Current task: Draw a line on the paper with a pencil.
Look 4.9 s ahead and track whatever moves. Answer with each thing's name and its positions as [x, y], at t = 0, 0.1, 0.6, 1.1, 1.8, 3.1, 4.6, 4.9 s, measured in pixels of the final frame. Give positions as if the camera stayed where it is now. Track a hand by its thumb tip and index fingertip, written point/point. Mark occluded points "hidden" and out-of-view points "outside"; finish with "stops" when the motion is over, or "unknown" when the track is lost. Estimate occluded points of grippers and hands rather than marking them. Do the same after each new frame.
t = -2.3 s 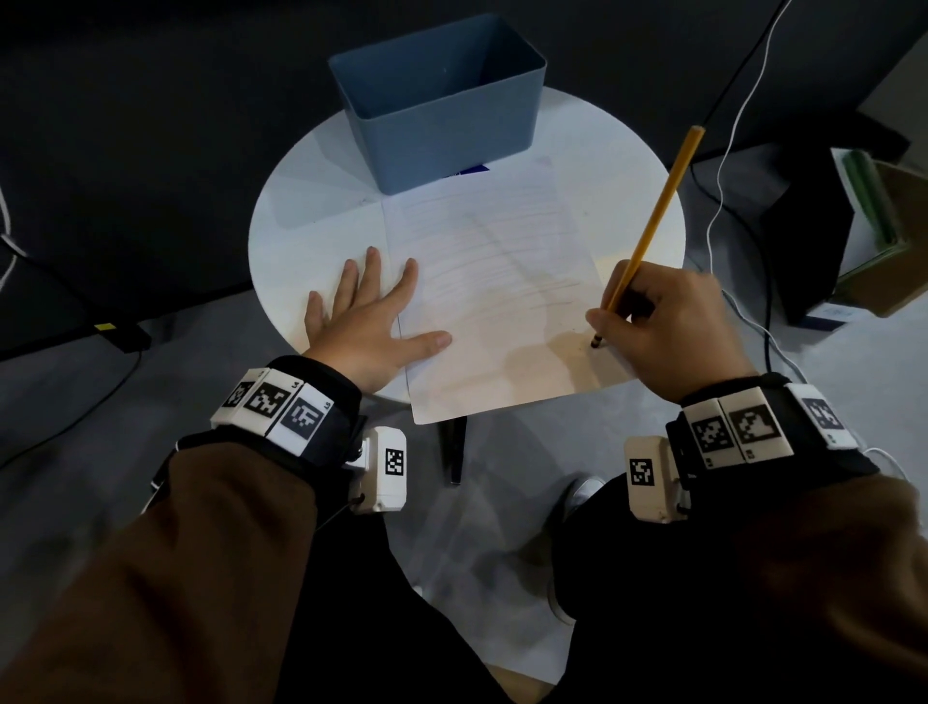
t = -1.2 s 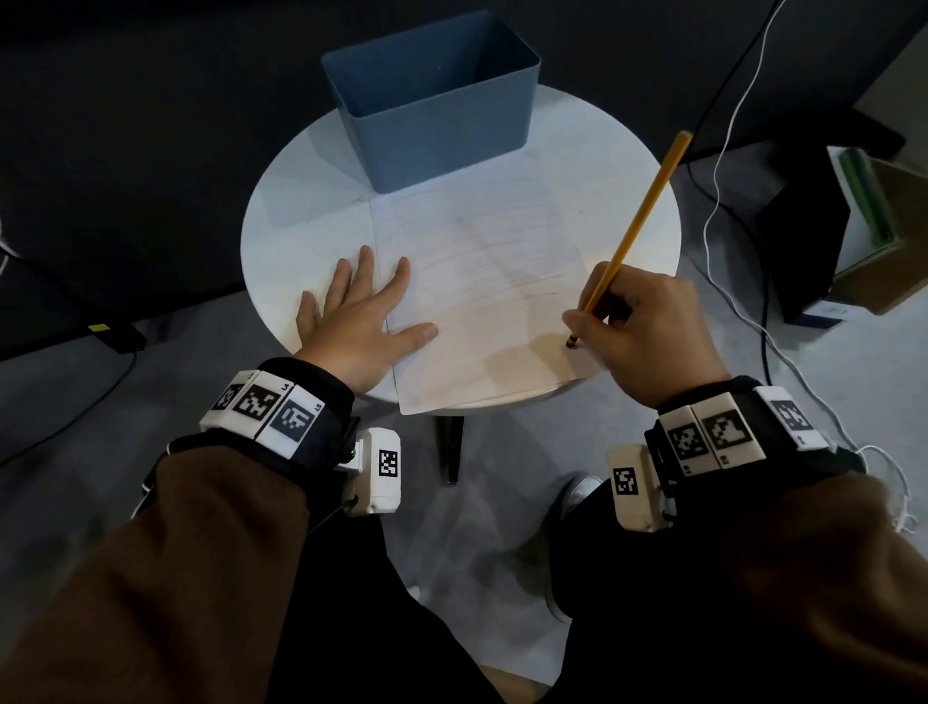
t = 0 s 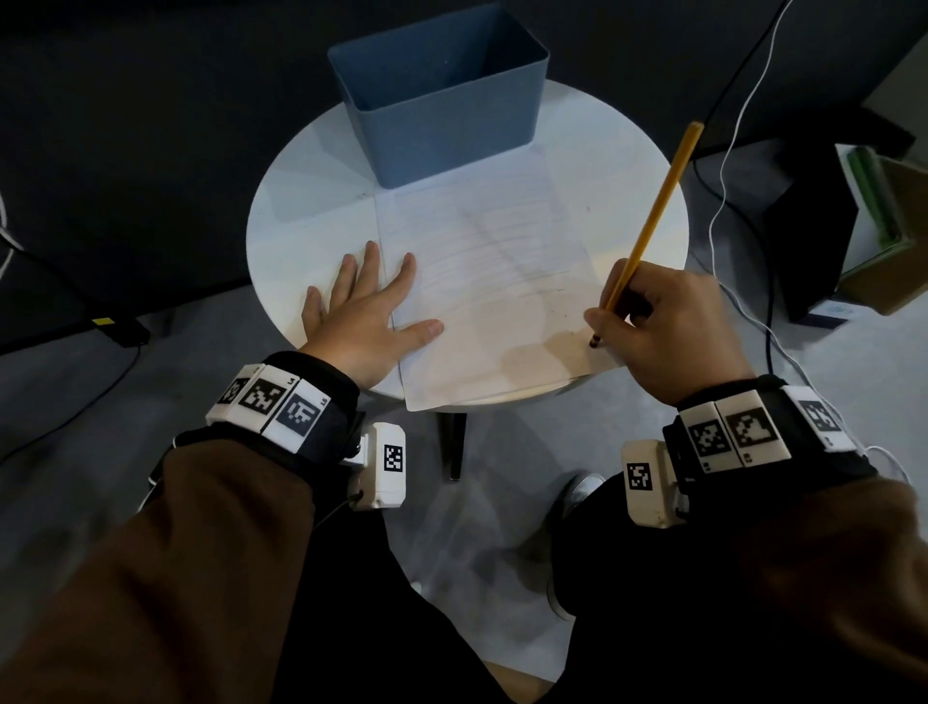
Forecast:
yellow pencil: [647, 234] [648, 232] [678, 214] [600, 174] [630, 151] [457, 220] [477, 200] [464, 218]
left hand: [439, 319]/[412, 254] [437, 319]/[412, 254] [439, 319]/[411, 254] [439, 319]/[414, 252] [366, 231]/[372, 255] [415, 310]/[395, 249] stops
right hand: [589, 307]/[604, 315] [591, 304]/[606, 313] [596, 287]/[613, 298] [532, 250]/[547, 258] [536, 216]/[543, 227] [411, 297]/[423, 305] [443, 277]/[454, 283] [427, 290]/[438, 297]

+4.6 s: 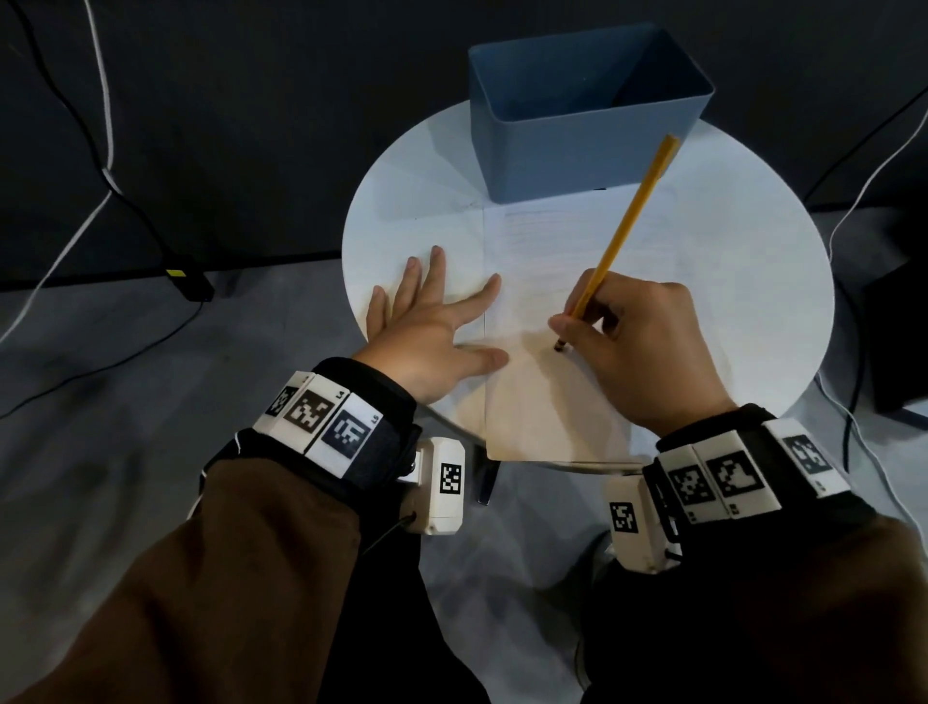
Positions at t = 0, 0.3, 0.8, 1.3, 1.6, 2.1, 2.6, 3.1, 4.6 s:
yellow pencil: [616, 242] [598, 260] [630, 253] [661, 243] [643, 245] [657, 241] [677, 235] [622, 249] [648, 260]
right hand: [555, 317]/[568, 328] [537, 329]/[549, 340] [561, 323]/[574, 334] [588, 310]/[601, 322] [573, 315]/[586, 328] [579, 309]/[592, 320] [596, 303]/[608, 315] [543, 322]/[558, 335] [575, 328]/[588, 341]

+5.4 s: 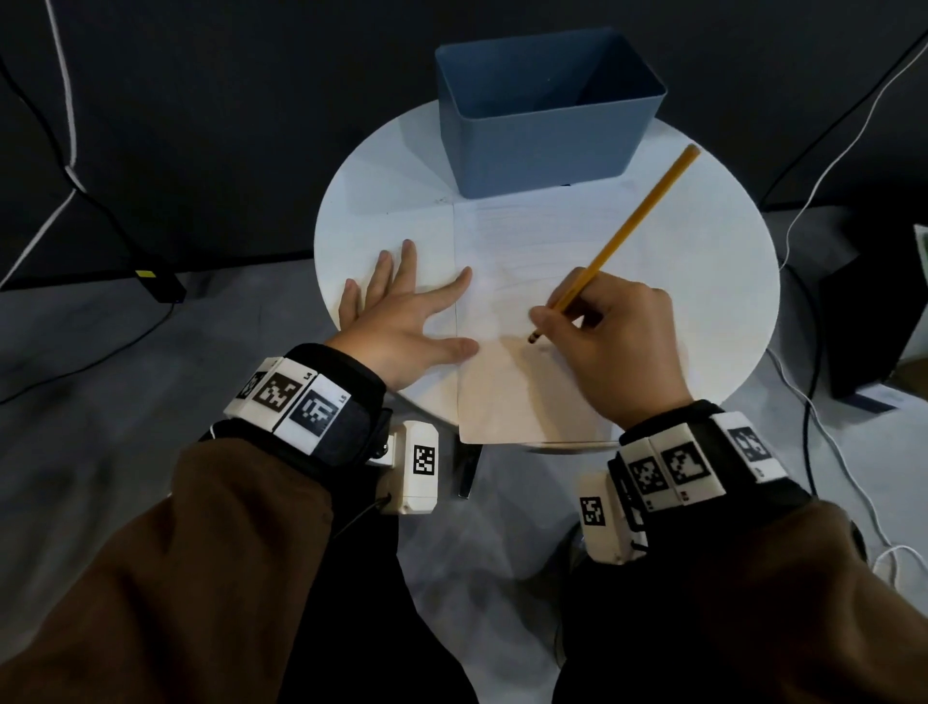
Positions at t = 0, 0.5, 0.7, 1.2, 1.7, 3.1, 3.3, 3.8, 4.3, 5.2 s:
yellow pencil: [613, 244] [638, 246] [684, 239] [686, 240] [680, 233] [686, 244] [724, 236] [722, 234] [705, 228] [752, 236]
left hand: [478, 340]/[472, 266] [479, 341]/[473, 268] [477, 342]/[472, 268] [517, 333]/[530, 265] [527, 345]/[554, 307] [526, 329]/[559, 313] stops
right hand: [538, 307]/[551, 321] [567, 308]/[578, 322] [606, 302]/[619, 315] [606, 300]/[617, 313] [594, 297]/[605, 310] [610, 306]/[622, 320] [639, 298]/[650, 312] [632, 296]/[642, 310] [613, 295]/[629, 308] [654, 298]/[666, 311]

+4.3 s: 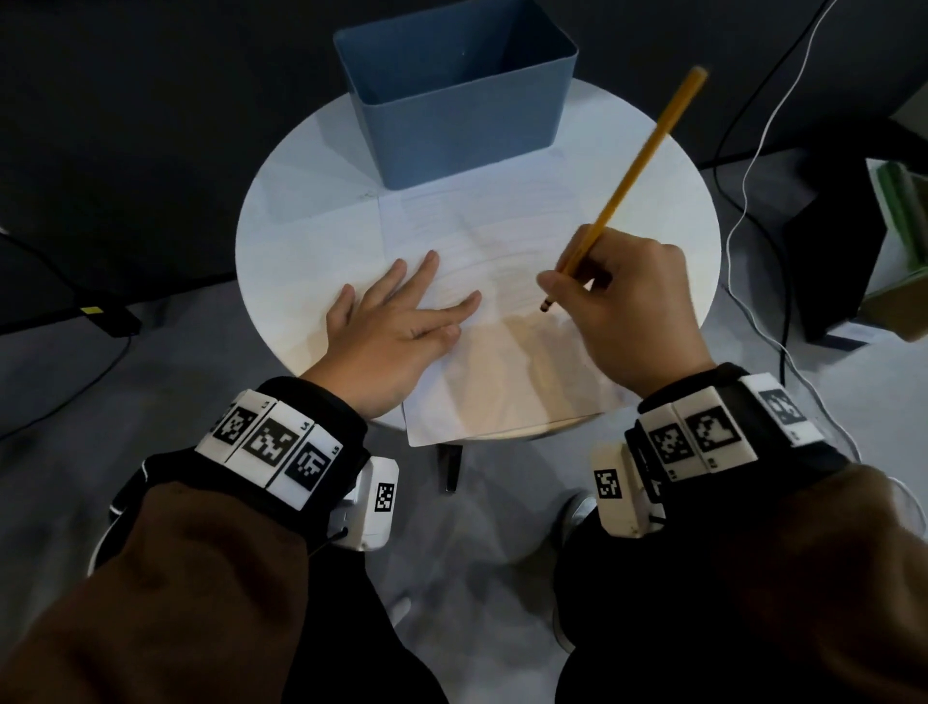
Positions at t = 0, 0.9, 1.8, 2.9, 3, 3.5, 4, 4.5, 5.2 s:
yellow pencil: [622, 190] [673, 192] [683, 196] [584, 189] [584, 190] [611, 184] [606, 184] [644, 176] [581, 202]
right hand: [542, 272]/[559, 284] [586, 269]/[599, 281] [595, 266]/[609, 278] [522, 266]/[538, 277] [519, 266]/[534, 280] [544, 257]/[557, 270] [540, 259]/[553, 271] [574, 251]/[587, 263] [522, 274]/[537, 287]

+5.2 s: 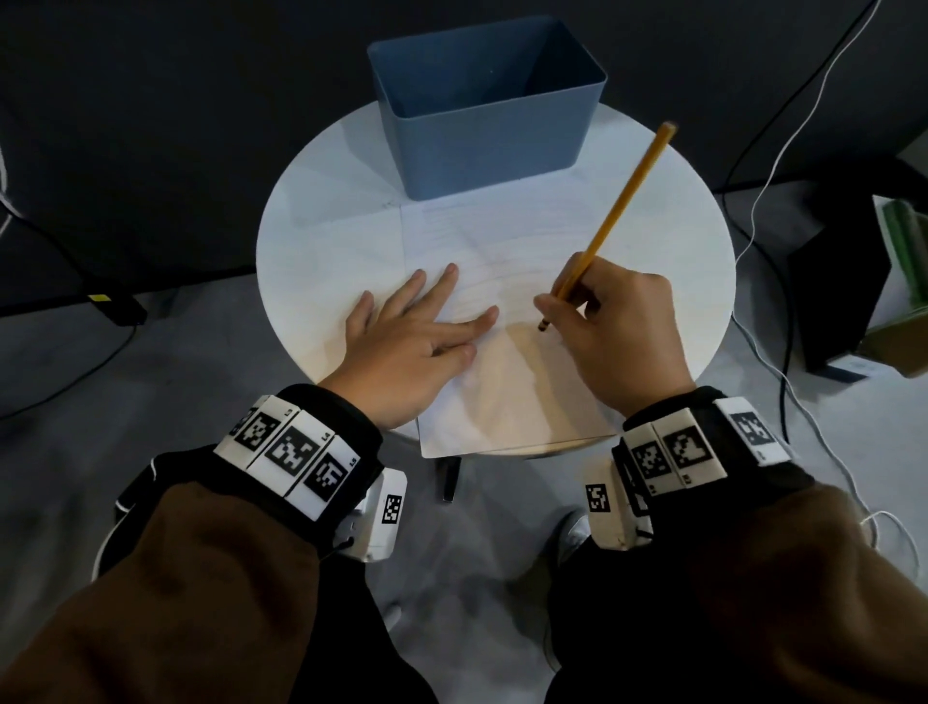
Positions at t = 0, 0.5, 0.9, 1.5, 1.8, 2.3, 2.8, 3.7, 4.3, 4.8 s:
yellow pencil: [606, 226] [630, 220] [707, 202] [690, 211] [701, 209] [712, 206] [704, 208] [712, 217] [633, 225] [500, 252]
left hand: [476, 338]/[507, 311] [475, 337]/[508, 311] [473, 338]/[507, 310] [474, 337]/[507, 310] [472, 337]/[506, 309] [473, 338]/[507, 311] [472, 338]/[508, 310] [387, 256]/[388, 277] [429, 319]/[412, 259] [447, 338]/[417, 264]
right hand: [542, 293]/[557, 307] [559, 286]/[571, 298] [616, 263]/[626, 280] [611, 275]/[620, 288] [616, 275]/[626, 287] [631, 270]/[641, 285] [617, 271]/[626, 286] [603, 262]/[604, 280] [534, 279]/[541, 292] [441, 323]/[451, 333]

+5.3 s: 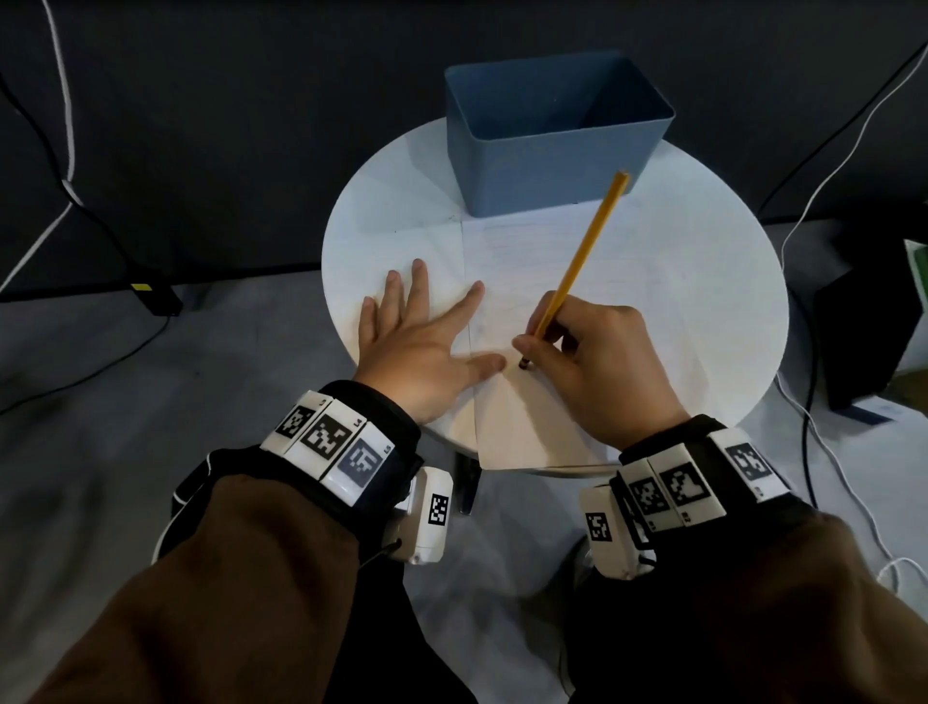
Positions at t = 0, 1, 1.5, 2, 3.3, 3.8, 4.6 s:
yellow pencil: [574, 269] [667, 245] [762, 245] [830, 245] [693, 240] [696, 243] [736, 240]
left hand: [505, 352]/[481, 278] [505, 355]/[490, 284] [500, 345]/[492, 278] [523, 321]/[512, 265] [534, 342]/[541, 291] stops
right hand: [520, 333]/[530, 341] [595, 311]/[605, 321] [658, 290]/[661, 303] [723, 276]/[706, 294] [613, 306]/[624, 314] [612, 309]/[623, 317] [629, 301]/[642, 309]

